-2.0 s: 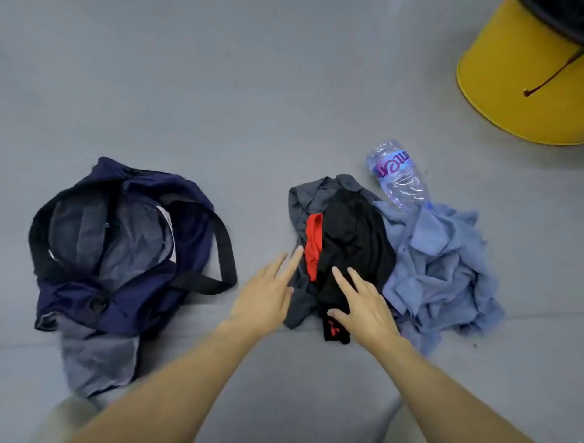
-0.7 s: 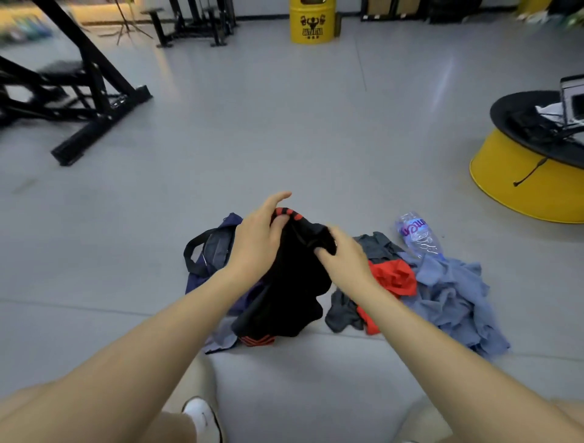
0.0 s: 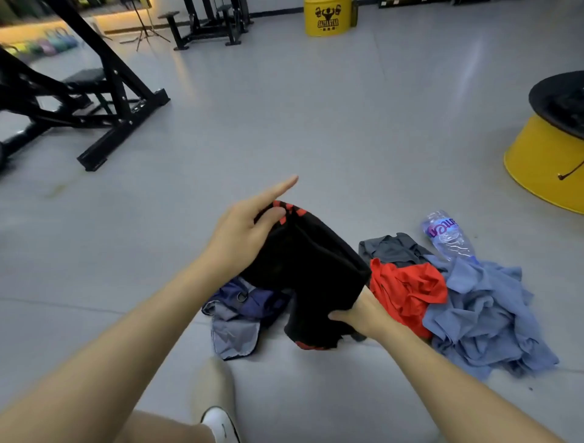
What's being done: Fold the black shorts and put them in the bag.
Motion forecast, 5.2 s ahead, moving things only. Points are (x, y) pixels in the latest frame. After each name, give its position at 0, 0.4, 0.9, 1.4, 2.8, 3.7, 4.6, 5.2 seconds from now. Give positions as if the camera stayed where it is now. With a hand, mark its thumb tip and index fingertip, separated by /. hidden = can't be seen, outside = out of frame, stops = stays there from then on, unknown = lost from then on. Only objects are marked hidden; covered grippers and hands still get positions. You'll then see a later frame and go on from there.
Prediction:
black shorts with red stripes: (315, 269) (307, 313) (332, 303) (294, 290) (315, 276) (325, 254) (309, 281) (304, 232)
left hand: (277, 208)/(293, 176) (274, 270)/(278, 231) (297, 295)/(298, 274) (285, 230)/(300, 232) (298, 252)/(294, 250) (297, 280)/(303, 266) (254, 323)/(257, 305) (247, 211)/(257, 201)
right hand: (330, 314)/(334, 276) (337, 290)/(326, 294) (326, 243)/(325, 240) (299, 325)/(306, 307) (348, 218)/(354, 219) (363, 302)/(362, 294) (280, 325)/(282, 312) (327, 190)/(321, 187)

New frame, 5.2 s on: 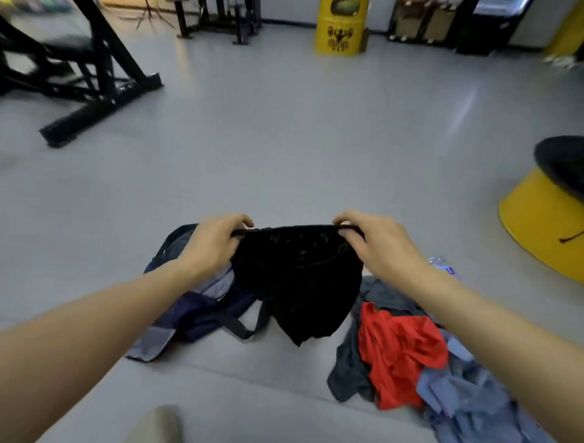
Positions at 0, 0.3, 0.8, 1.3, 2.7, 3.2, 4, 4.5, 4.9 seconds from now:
black shorts with red stripes: (301, 274) (296, 303) (197, 273) (247, 285) (292, 286) (295, 266) (288, 352) (290, 347) (288, 347)
left hand: (235, 237)/(250, 227) (192, 178)/(224, 171) (201, 109)/(231, 101) (119, 96)/(132, 88) (215, 198)/(222, 191) (229, 266)/(230, 261) (250, 415)/(242, 400) outside/(341, 415) outside/(305, 433)
right hand: (341, 230)/(333, 225) (409, 201)/(378, 209) (233, 299)/(243, 245) (345, 245)/(313, 246) (404, 211)/(390, 211) (382, 294)/(373, 285) (307, 431)/(303, 423) (348, 316)/(350, 300) (355, 317)/(355, 304)

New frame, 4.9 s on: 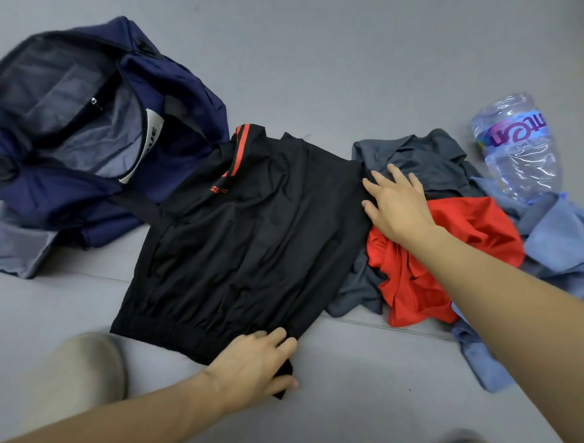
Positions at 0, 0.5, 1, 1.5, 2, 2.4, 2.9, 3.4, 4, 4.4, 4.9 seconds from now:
black shorts with red stripes: (255, 248) (251, 243) (245, 256) (219, 255) (226, 240) (260, 223) (276, 219) (276, 207) (270, 227) (272, 222) (272, 221)
left hand: (299, 391)/(282, 363) (275, 361)/(276, 353) (248, 343)/(266, 332) (170, 337)/(174, 330) (162, 337)/(182, 321) (206, 322)/(232, 292) (232, 310)/(246, 280) (236, 328)/(251, 283) (233, 290)/(234, 272) (228, 290)/(247, 273) (226, 299)/(245, 269)
right hand: (366, 201)/(368, 180) (394, 183)/(384, 170) (383, 154)/(374, 134) (207, 125)/(216, 132) (199, 286)/(207, 246) (256, 312)/(255, 280) (271, 335)/(271, 297) (269, 303)/(272, 290) (280, 296)/(289, 272) (269, 325)/(271, 281) (269, 314)/(274, 272)

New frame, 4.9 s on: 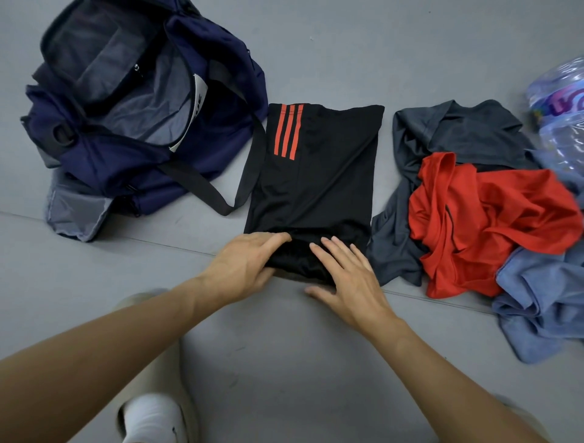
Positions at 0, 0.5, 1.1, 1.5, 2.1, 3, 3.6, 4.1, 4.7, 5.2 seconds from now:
black shorts with red stripes: (315, 192) (307, 212) (303, 209) (297, 214) (295, 211) (289, 230) (285, 241) (258, 249) (133, 136) (180, 175)
navy duffel bag: (148, 108) (148, 108) (148, 108) (148, 108) (148, 108) (148, 108) (148, 108) (148, 108) (145, 115) (205, 215)
left hand: (270, 266)/(287, 238) (274, 247)/(266, 229) (263, 273)/(287, 242) (275, 250)/(286, 216) (278, 260)/(288, 228) (266, 223)/(262, 205) (271, 249)/(281, 214) (254, 219)/(266, 194) (139, 171)/(151, 147) (259, 301)/(268, 281)
right hand: (310, 282)/(315, 242) (323, 264)/(333, 236) (313, 278)/(313, 239) (318, 255)/(320, 223) (306, 260)/(307, 217) (315, 226)/(331, 210) (296, 235)/(303, 204) (273, 224)/(264, 188) (195, 107)/(178, 80) (236, 143)/(221, 119)

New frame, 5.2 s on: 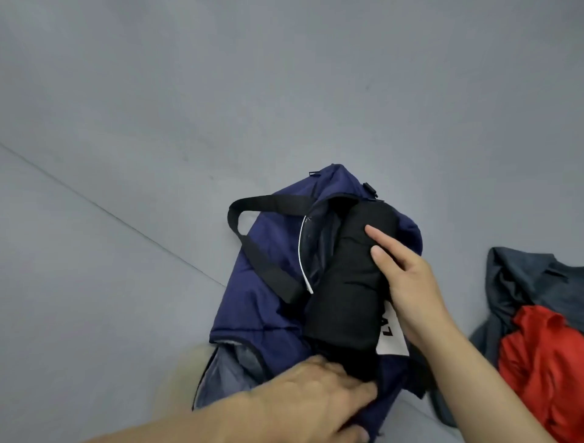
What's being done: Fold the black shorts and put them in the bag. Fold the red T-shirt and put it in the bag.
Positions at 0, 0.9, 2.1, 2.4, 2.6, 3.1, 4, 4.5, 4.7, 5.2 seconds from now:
black shorts with red stripes: (354, 283) (325, 260) (320, 225) (283, 220) stops
red T-shirt: (546, 365) (546, 365) (546, 365) (546, 365) (546, 365) outside hidden hidden hidden hidden
navy duffel bag: (306, 292) (318, 293) (309, 279) (269, 216) stops
left hand: (364, 419)/(372, 396) (301, 234)/(321, 190) (280, 233)/(304, 187) (398, 340)/(416, 292) (367, 420)/(405, 382) (288, 310)/(350, 295) unknown
right hand: (373, 248)/(368, 225) (343, 236)/(330, 215) (289, 249)/(306, 212) (477, 370)/(461, 326) (548, 442)/(545, 378) (534, 396)/(550, 359) unknown

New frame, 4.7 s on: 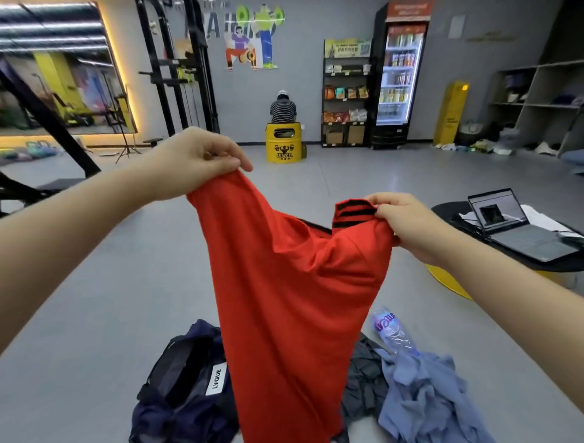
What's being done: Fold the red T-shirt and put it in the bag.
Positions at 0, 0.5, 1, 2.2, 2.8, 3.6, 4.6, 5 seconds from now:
red T-shirt: (287, 306) (271, 299) (285, 296) (305, 292) (279, 300) (280, 282) (286, 404) (288, 406)
left hand: (242, 159)/(254, 170) (197, 202)/(170, 204) (275, 208)/(283, 210) (239, 194)/(236, 203) (267, 199)/(266, 204) (242, 207)/(235, 211) outside outside
right hand: (378, 217)/(353, 214) (446, 184)/(422, 171) (308, 241)/(310, 225) (350, 192)/(365, 208) (323, 209)/(322, 212) (335, 212)/(334, 213) outside outside

